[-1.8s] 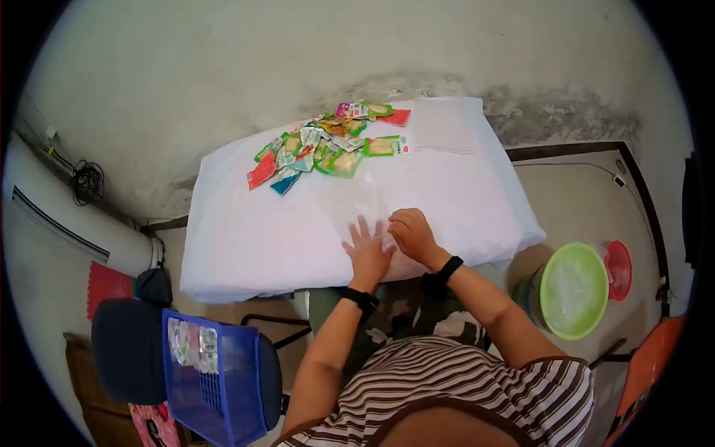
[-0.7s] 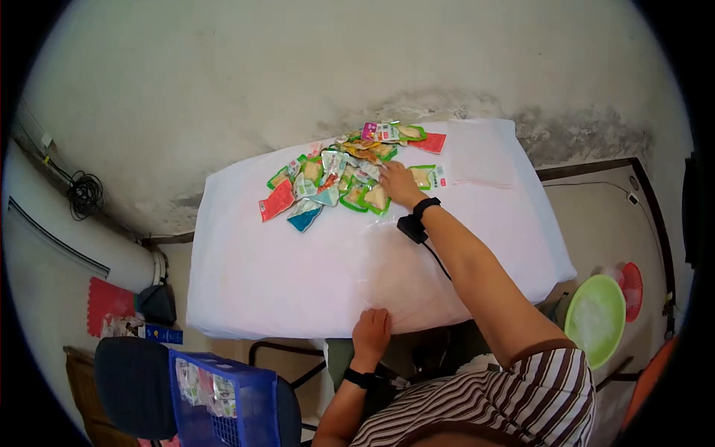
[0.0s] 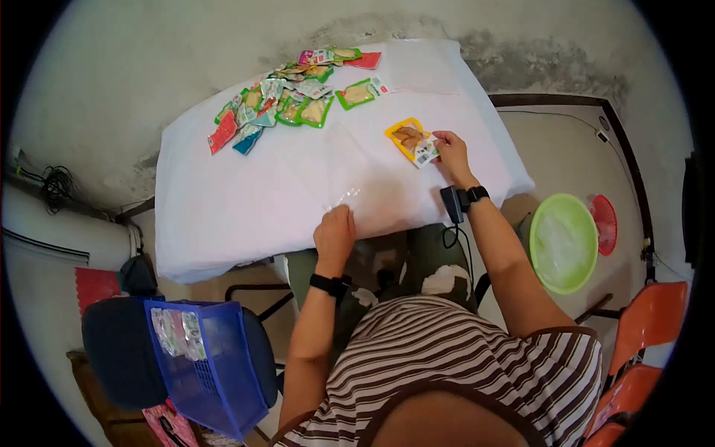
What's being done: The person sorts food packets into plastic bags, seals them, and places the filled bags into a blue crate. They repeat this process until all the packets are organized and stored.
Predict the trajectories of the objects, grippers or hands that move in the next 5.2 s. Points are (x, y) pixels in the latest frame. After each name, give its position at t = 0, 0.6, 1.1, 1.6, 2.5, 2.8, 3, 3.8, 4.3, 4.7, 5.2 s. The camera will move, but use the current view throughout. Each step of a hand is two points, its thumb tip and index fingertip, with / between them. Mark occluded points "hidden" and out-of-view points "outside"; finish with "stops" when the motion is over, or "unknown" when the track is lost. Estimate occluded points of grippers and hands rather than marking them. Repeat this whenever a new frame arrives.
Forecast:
clear plastic zip bag: (355, 170) (362, 173) (352, 175) (354, 164) (367, 158) (368, 159) (370, 159) (363, 160) (369, 157) stops
yellow snack packet: (413, 142) (392, 196) (371, 188) (371, 179) (381, 160) (382, 164) (383, 156) (381, 136) stops
green-edged snack packet: (361, 93) (361, 93) (361, 93) (361, 93) (361, 93) (361, 93) (361, 93) (361, 93) (361, 93) (360, 93) (388, 158)
left hand: (350, 209)/(346, 210) (363, 210)/(361, 208) (351, 216)/(349, 209) (371, 209)/(368, 189) (379, 200)/(367, 176) (373, 192)/(368, 170) (371, 180)/(364, 162) (371, 216)/(366, 193) (333, 100)/(340, 103) (344, 103)/(351, 102) (339, 161)/(358, 157)
right hand: (433, 138)/(431, 132) (414, 189)/(409, 183) (399, 190)/(393, 169) (396, 190)/(392, 184) (383, 209)/(379, 178) (383, 202)/(391, 165) (381, 206)/(389, 168) (394, 190)/(389, 178) (393, 199)/(392, 191) (395, 193)/(397, 191) (426, 156)/(414, 152)

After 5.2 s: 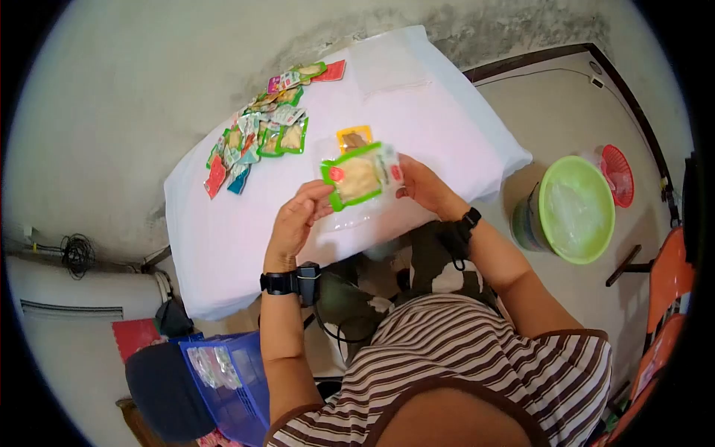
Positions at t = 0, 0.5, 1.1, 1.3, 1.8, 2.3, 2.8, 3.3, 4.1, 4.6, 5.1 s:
clear plastic zip bag: (346, 207) (347, 180) (360, 182) (363, 179) (363, 181) (359, 175) (361, 174) stops
green-edged snack packet: (361, 175) (402, 237) (366, 200) (355, 189) (349, 191) (336, 171) stops
red and white snack packet: (216, 177) (216, 177) (216, 177) (216, 177) (216, 177) (216, 177) (216, 177) (213, 177) (295, 200) (356, 218) (430, 233)
left hand: (307, 196)/(328, 185) (334, 225)/(326, 215) (354, 226)/(352, 224) (357, 226)/(355, 224) (360, 226)/(358, 225) (360, 223)/(358, 221) (353, 221)/(350, 217) (239, 175)/(225, 168) (254, 235)/(260, 207) (321, 226)/(322, 211) (382, 223)/(369, 199)
right hand: (401, 163)/(391, 159) (414, 225)/(407, 223) (378, 208)/(371, 197) (371, 197)/(363, 190) (373, 211)/(368, 208) (359, 188)/(359, 191) (379, 160)/(350, 168) (392, 201)/(374, 207) (358, 217)/(355, 201) (384, 219)/(377, 211) (452, 229)/(443, 224)

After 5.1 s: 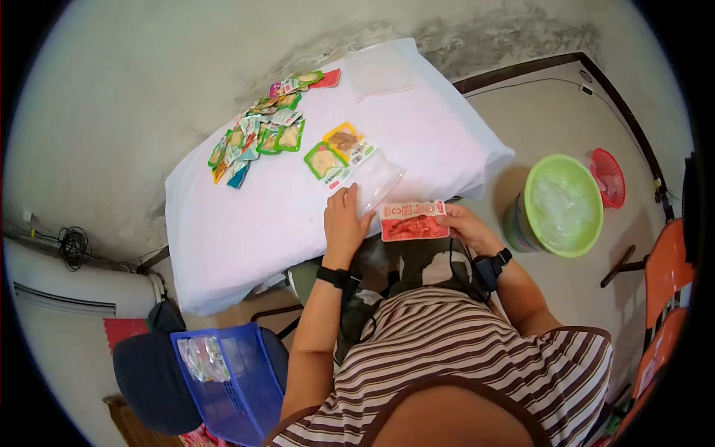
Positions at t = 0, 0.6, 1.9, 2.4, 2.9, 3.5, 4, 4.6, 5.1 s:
red and white snack packet: (414, 220) (423, 210) (358, 150) (349, 141) stops
pink and white snack packet: (284, 87) (284, 87) (284, 87) (284, 87) (284, 87) (283, 86) (287, 101) (268, 133) (361, 197)
green-edged snack packet: (311, 77) (311, 77) (311, 77) (311, 77) (311, 77) (311, 77) (318, 91) (327, 105) (327, 105)
left hand: (369, 208)/(356, 184) (370, 206)/(361, 190) (361, 191)/(364, 184) (366, 189)/(366, 184) (334, 185)/(330, 174) (297, 94)/(285, 75) (313, 106)/(308, 86) (266, 135)/(264, 122) (344, 195)/(348, 185)
right hand: (436, 215)/(427, 212) (443, 206)/(435, 202) (368, 171)/(362, 161) (370, 167)/(361, 155) (410, 163)/(396, 170) (406, 158)/(408, 142) (407, 158)/(408, 143) (411, 156)/(410, 145) (373, 206)/(371, 195)

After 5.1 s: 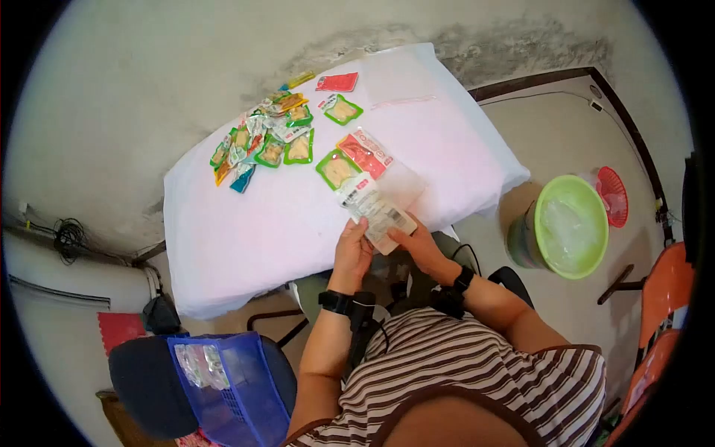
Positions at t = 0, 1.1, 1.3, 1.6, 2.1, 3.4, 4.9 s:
pink and white snack packet: (378, 215) (444, 235) (431, 237) (407, 214) (361, 188) (341, 175) (341, 175)
left hand: (361, 214)/(364, 202) (389, 225)/(379, 208) (384, 216)/(380, 210) (379, 212)/(379, 206) (379, 215)/(381, 207) (372, 226)/(372, 217) (330, 192)/(313, 173)
right hand: (391, 226)/(388, 214) (459, 237)/(453, 227) (447, 233)/(442, 225) (419, 210)/(413, 207) (375, 186)/(370, 185) (402, 204)/(398, 193) (416, 197)/(415, 187)

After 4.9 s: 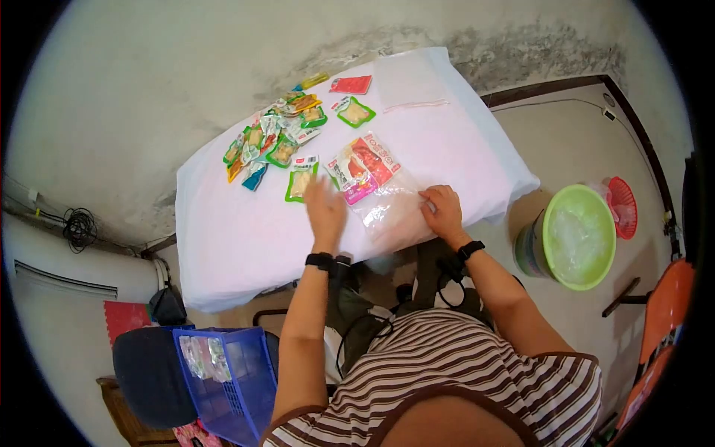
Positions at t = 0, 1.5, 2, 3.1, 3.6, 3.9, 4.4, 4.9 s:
clear plastic zip bag: (378, 190) (337, 133) (377, 186) (379, 188) (379, 184) (379, 185) (381, 187) (384, 189)
red and white snack packet: (375, 159) (366, 143) (378, 162) stops
green packet of brown snacks: (312, 115) (312, 115) (312, 115) (312, 115) (312, 115) (315, 114) (330, 142) (422, 219)
left hand: (340, 194)/(323, 174) (315, 122)/(320, 124) (359, 204)/(363, 192) (291, 187)/(289, 183) (311, 132)/(301, 119) (322, 126)/(322, 115) (313, 145)/(310, 135) (382, 203)/(390, 200)
right hand: (424, 202)/(423, 192) (359, 70)/(357, 76) (419, 189)/(417, 190) (432, 199)/(432, 197) (434, 197)/(432, 194) (437, 196)/(434, 193) (437, 193)/(435, 184) (438, 219)/(430, 219)

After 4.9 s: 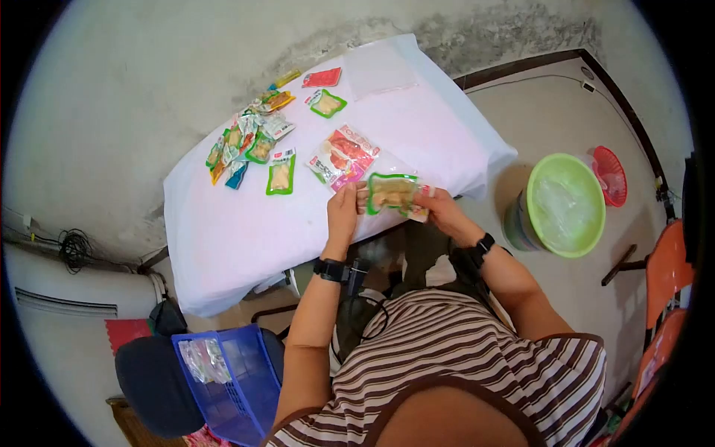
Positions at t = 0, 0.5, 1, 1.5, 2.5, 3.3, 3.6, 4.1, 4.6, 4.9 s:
green packet of brown snacks: (398, 196) (424, 209) (433, 188) (420, 191) (363, 169) (374, 192) (369, 190) (363, 187) (353, 177) (361, 181)
left hand: (356, 183)/(364, 181) (374, 188)/(373, 185) (360, 183)/(357, 178) (380, 200)/(372, 192) (373, 183)/(373, 179) (360, 181)/(359, 176) (368, 199)/(368, 193) (365, 198)/(366, 192) (361, 190)/(361, 184) (360, 190)/(360, 184)
right hand: (414, 193)/(407, 195) (438, 209)/(432, 209) (446, 191)/(437, 193) (436, 193)/(427, 196) (378, 178)/(370, 173) (392, 201)/(380, 183) (390, 196)/(390, 182) (378, 203)/(375, 190) (374, 185)/(369, 169) (381, 208)/(367, 189)

